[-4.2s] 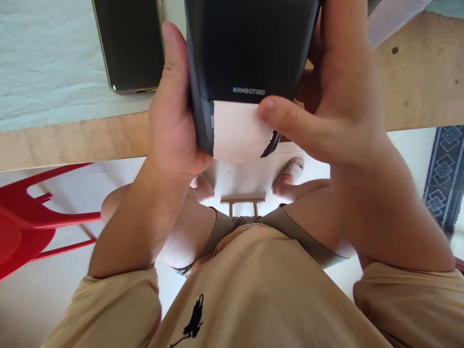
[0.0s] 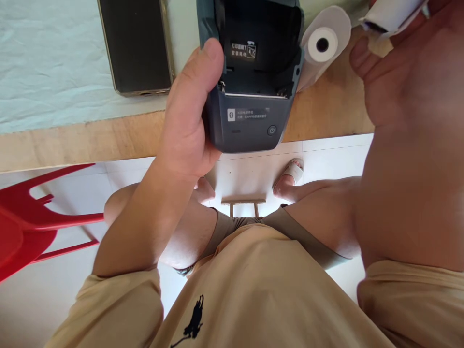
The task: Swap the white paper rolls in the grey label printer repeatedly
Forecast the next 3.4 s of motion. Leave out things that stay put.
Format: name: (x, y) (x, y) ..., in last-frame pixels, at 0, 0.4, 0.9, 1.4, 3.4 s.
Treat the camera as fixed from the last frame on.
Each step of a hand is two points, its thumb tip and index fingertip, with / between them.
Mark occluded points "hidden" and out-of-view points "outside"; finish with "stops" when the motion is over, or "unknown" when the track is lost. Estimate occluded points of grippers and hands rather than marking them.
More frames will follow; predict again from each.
white paper roll with torn end: hidden hidden (270, 41) (257, 68) hidden
left hand: (215, 34)/(250, 74) (220, 40)/(255, 57) (229, 46)/(261, 50) (213, 38)/(239, 75) (247, 119)/(246, 51)

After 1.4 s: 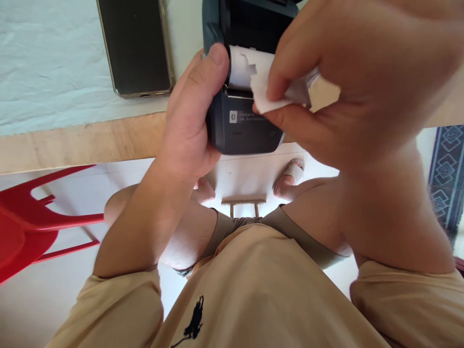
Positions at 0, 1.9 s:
left hand: (211, 39)/(237, 76) (245, 120)/(244, 52)
right hand: (309, 94)/(273, 102) (323, 85)/(284, 16)

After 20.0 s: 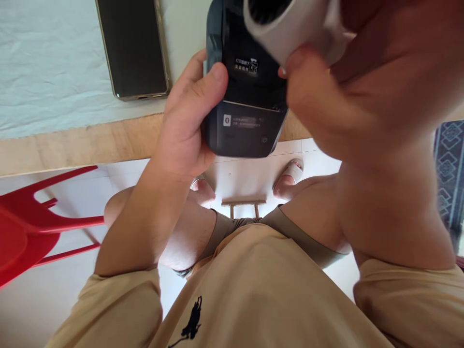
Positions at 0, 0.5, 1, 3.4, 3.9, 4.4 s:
grey label printer: (248, 82) (246, 86) (237, 80) (274, 67) (272, 70) (269, 74)
white paper roll with torn end: hidden (254, 65) (237, 73) hidden hidden hidden
left hand: (218, 59)/(236, 48) (215, 66)/(232, 50) (229, 91)/(219, 50) (133, 57)/outside unknown

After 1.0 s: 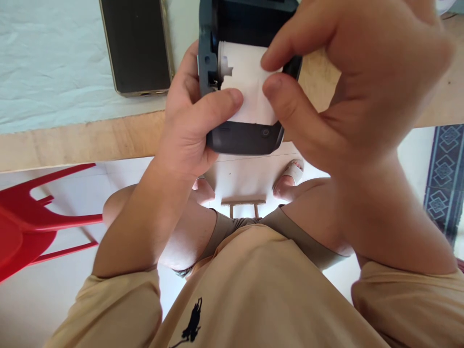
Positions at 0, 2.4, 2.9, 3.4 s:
grey label printer: (246, 77) (284, 65) (282, 68) (279, 72)
left hand: (238, 89)/(230, 46) (137, 52)/outside unknown
right hand: (285, 97)/(262, 69) (318, 55)/outside (317, 61)/outside (312, 58)/outside

